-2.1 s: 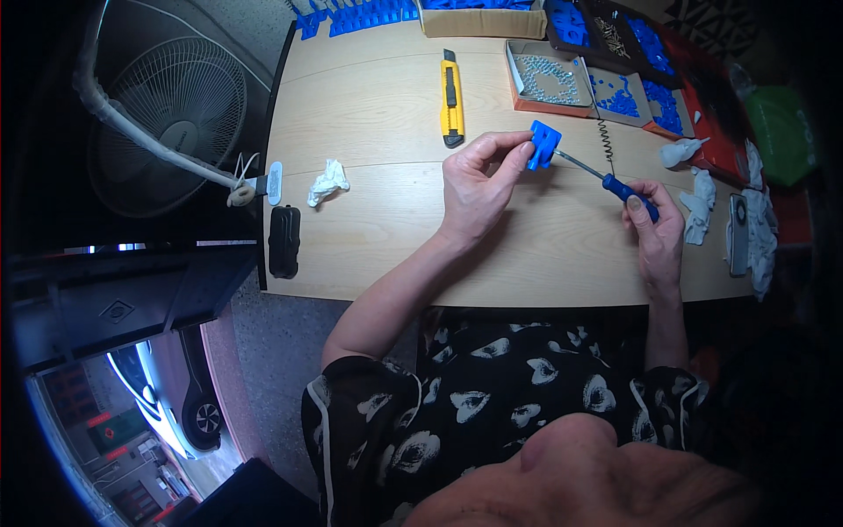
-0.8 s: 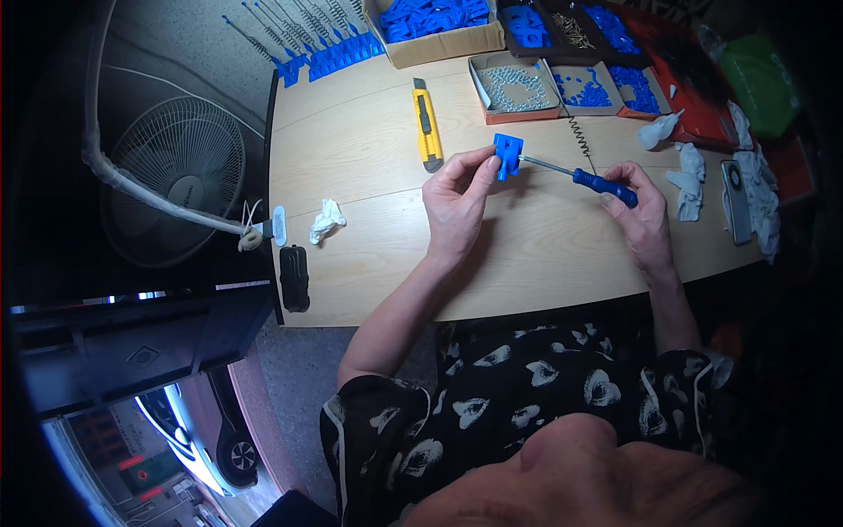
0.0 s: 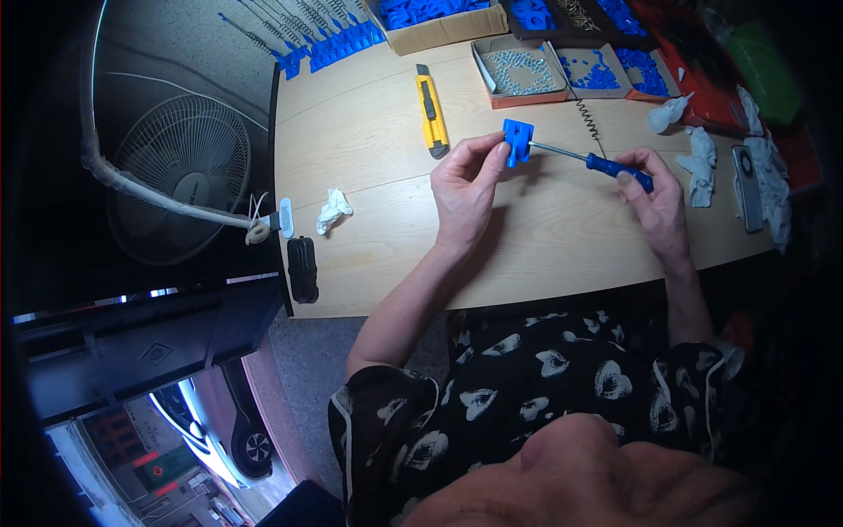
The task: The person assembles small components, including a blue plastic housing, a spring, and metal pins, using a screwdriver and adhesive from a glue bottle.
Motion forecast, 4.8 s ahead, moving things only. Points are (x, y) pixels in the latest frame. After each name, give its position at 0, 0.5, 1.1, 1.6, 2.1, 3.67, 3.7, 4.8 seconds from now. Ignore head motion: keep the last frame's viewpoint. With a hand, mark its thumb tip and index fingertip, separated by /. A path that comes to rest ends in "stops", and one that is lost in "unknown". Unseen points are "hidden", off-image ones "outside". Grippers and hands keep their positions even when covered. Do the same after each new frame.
blue plastic housing: (518, 141) (518, 141) (517, 139) (513, 150) (522, 159) (515, 155) stops
blue-handled screwdriver: (593, 161) (591, 165) (593, 166) (588, 177) (595, 198) (583, 195) stops
left hand: (503, 148)/(504, 134) (504, 150)/(504, 135) (505, 149)/(501, 128) (512, 158)/(514, 141) (522, 170)/(526, 154) (515, 167)/(519, 149) stops
right hand: (631, 165)/(619, 157) (618, 175)/(613, 165) (612, 179)/(611, 162) (603, 196)/(608, 169) (594, 213)/(607, 197) (585, 200)/(588, 211) (584, 199)/(589, 207) (589, 202)/(596, 208)

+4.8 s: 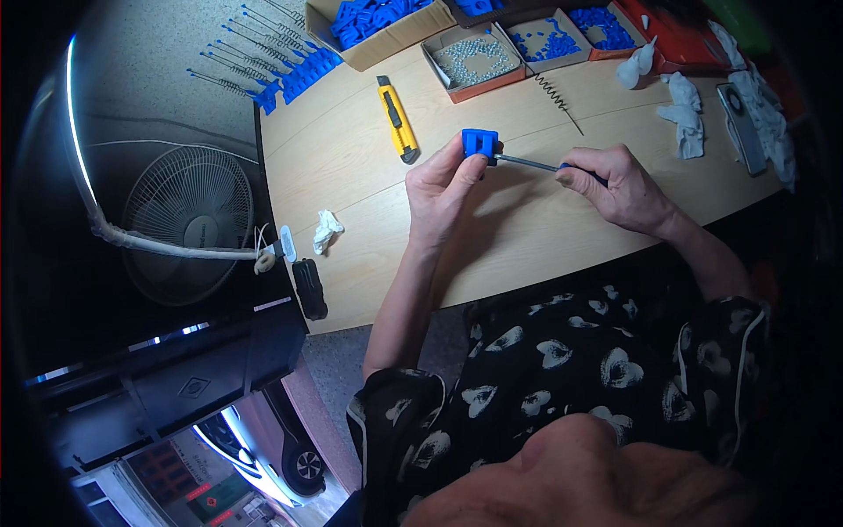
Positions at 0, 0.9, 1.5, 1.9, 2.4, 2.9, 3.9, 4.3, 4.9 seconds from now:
blue plastic housing: (479, 145) (423, 138) (475, 139) (493, 141) (488, 141) (490, 139) (483, 115) (494, 121) (491, 123)
blue-handled screwdriver: (558, 169) (624, 146) (709, 129) (709, 137) stops
left hand: (480, 159)/(480, 133) (419, 141)/(433, 127) (462, 137)/(484, 130) (487, 148)/(501, 129) (495, 150)/(502, 130) (496, 145)/(501, 125) (470, 136)/(460, 118) (485, 140)/(475, 113) (495, 127)/(488, 117)
right hand: (561, 178)/(574, 182) (628, 158)/(631, 152) (698, 121)/(706, 107) (529, 173)/(507, 126) (509, 159)/(493, 136) (499, 139)/(494, 127) (500, 117)/(493, 97) (501, 128)/(495, 104) (502, 138)/(496, 117)

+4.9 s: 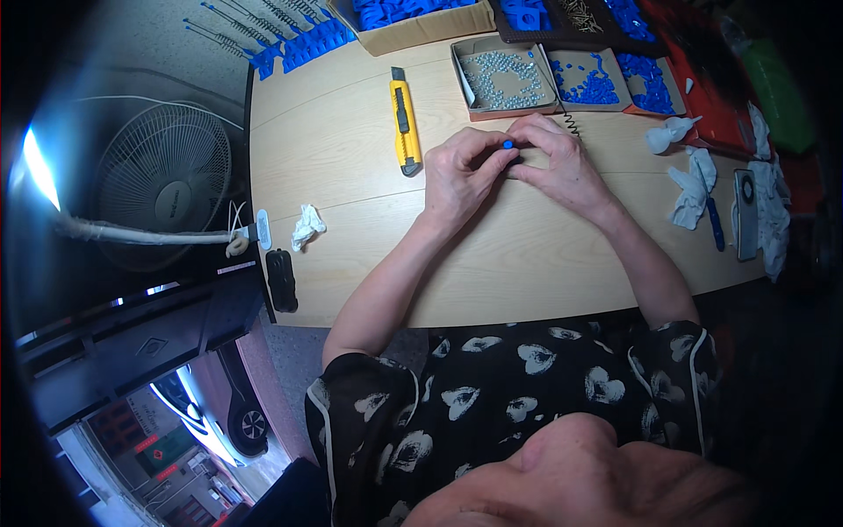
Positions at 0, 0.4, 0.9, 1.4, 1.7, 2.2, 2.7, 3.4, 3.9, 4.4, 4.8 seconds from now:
blue plastic housing: (508, 148) (509, 152) (508, 157) (504, 153) (503, 152) (504, 150) (504, 151) (465, 59) (481, 85) (503, 146) (508, 152)
left hand: (512, 153)/(507, 140) (511, 157)/(506, 144) (502, 147)/(502, 139) (498, 171)/(492, 137) (502, 172)/(493, 139) (505, 168)/(495, 138) (505, 169)/(496, 137) (461, 80)/(443, 40) (478, 106)/(460, 62) (508, 160)/(498, 125) (509, 170)/(502, 141)
right hand: (516, 165)/(516, 141) (516, 169)/(514, 146) (514, 169)/(513, 148) (512, 168)/(510, 139) (508, 154)/(509, 134) (509, 148)/(511, 138) (507, 148)/(509, 137) (560, 63)/(545, 45) (549, 73)/(535, 58) (503, 132)/(501, 125) (506, 147)/(509, 141)

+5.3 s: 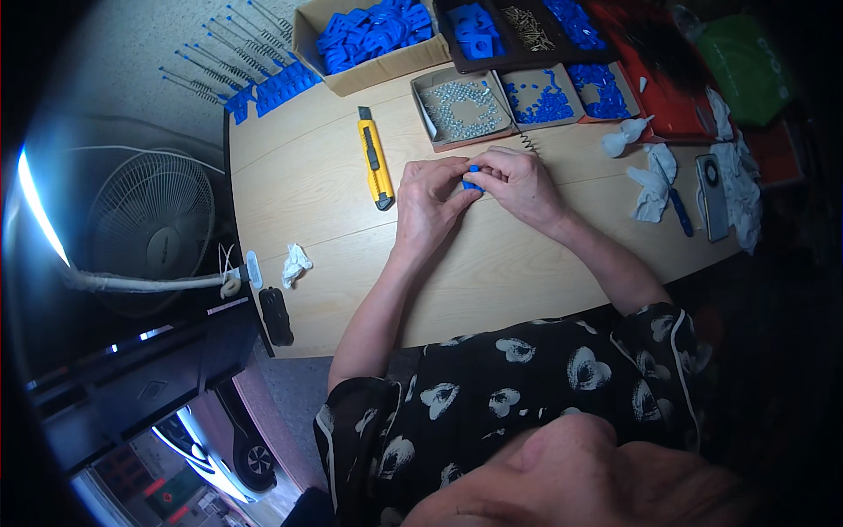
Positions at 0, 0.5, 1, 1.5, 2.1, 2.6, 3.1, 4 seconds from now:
coiled spring rod with blue tip: (527, 142) (527, 149) (570, 171) (576, 160) (625, 157) (563, 158) (560, 151) (532, 144)
small blue plastic sleeve: hidden hidden hidden hidden (533, 132) (482, 165) (487, 165) (506, 173)
left hand: (477, 197)/(469, 169) (471, 196)/(466, 162) (522, 123)/(529, 115) (564, 71)/(562, 76) (526, 124)/(538, 121) (465, 168)/(479, 157) (468, 168)/(483, 159) (497, 183)/(494, 163)
right hand: (474, 175)/(475, 168) (538, 149)/(537, 145) (566, 182)/(565, 179) (573, 168)/(570, 163) (617, 160)/(611, 145) (559, 157)/(553, 145) (557, 151)/(550, 141) (526, 143)/(520, 142)

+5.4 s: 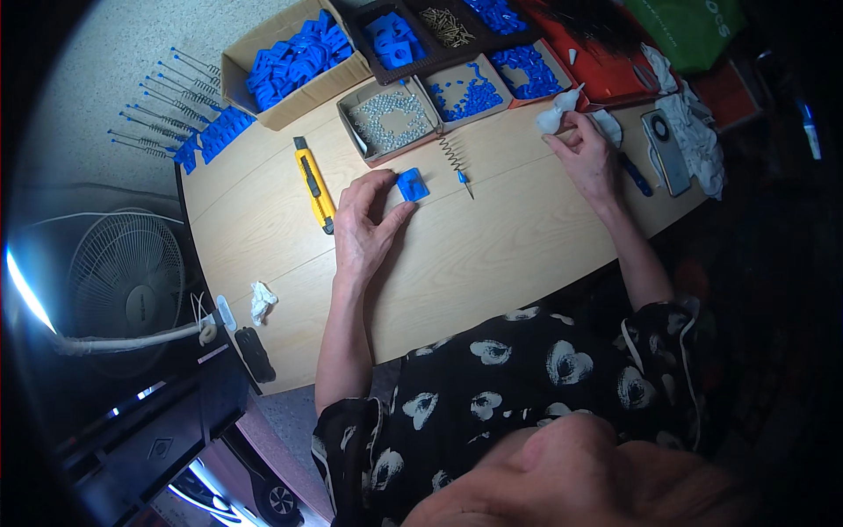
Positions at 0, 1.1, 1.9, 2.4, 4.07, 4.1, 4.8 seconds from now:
white glue bottle: (552, 120) (447, 154) (443, 149) (442, 147) (533, 120) (537, 119) (529, 121)
right hand: (551, 137)/(563, 121) (467, 143)/(457, 146) (455, 142)/(451, 145) (451, 144)/(448, 139) (535, 132)/(529, 109) (536, 132)/(531, 108) (477, 167)/(478, 155)

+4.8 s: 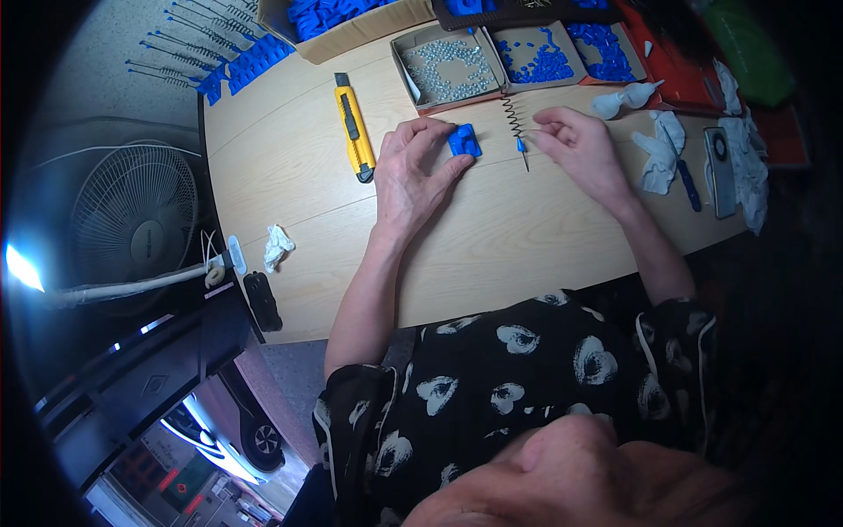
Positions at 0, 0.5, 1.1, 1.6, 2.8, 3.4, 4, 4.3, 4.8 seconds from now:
coiled spring rod with blue tip: (512, 117) (517, 111) (487, 87) (475, 100) (476, 96) (470, 100) stops
small blue plastic sleeve: (522, 146) (522, 143) (469, 117) (464, 123) (464, 120) (460, 125) (458, 127) hidden hidden
right hand: (538, 139)/(540, 127) (521, 126)/(522, 123) (490, 113)/(488, 98) (484, 123)/(485, 103) (484, 118)/(488, 99) (479, 122)/(483, 103) stops

